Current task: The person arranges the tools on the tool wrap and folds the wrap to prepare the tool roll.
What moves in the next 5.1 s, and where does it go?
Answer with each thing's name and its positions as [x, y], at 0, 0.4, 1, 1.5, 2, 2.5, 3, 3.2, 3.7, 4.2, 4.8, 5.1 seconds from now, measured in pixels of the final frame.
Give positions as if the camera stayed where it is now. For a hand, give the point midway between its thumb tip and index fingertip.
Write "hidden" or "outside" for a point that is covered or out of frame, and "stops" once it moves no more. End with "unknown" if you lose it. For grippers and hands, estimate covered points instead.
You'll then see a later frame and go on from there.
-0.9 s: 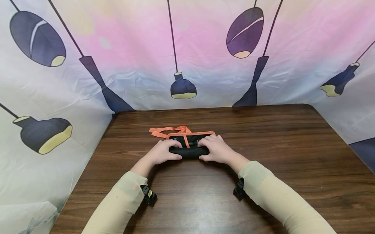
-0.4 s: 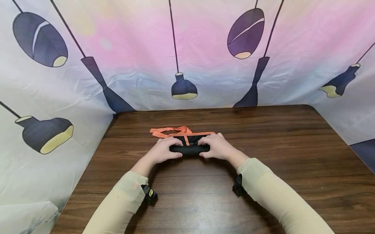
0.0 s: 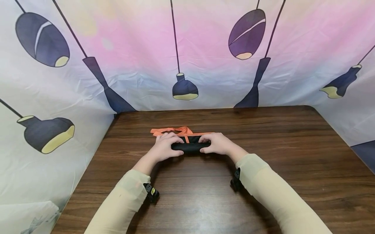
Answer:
black tool roll with orange straps: [191, 146] [190, 144] [191, 144] [190, 143] [191, 143] [191, 143] [191, 143] [191, 143] [192, 141] [192, 140] stops
left hand: [179, 148] [179, 145] [180, 143] [179, 141] [179, 140] [180, 140] [181, 141] [181, 141] [181, 142] [180, 141] [182, 137] [182, 138]
right hand: [195, 147] [194, 144] [194, 142] [193, 139] [194, 141] [194, 141] [194, 141] stops

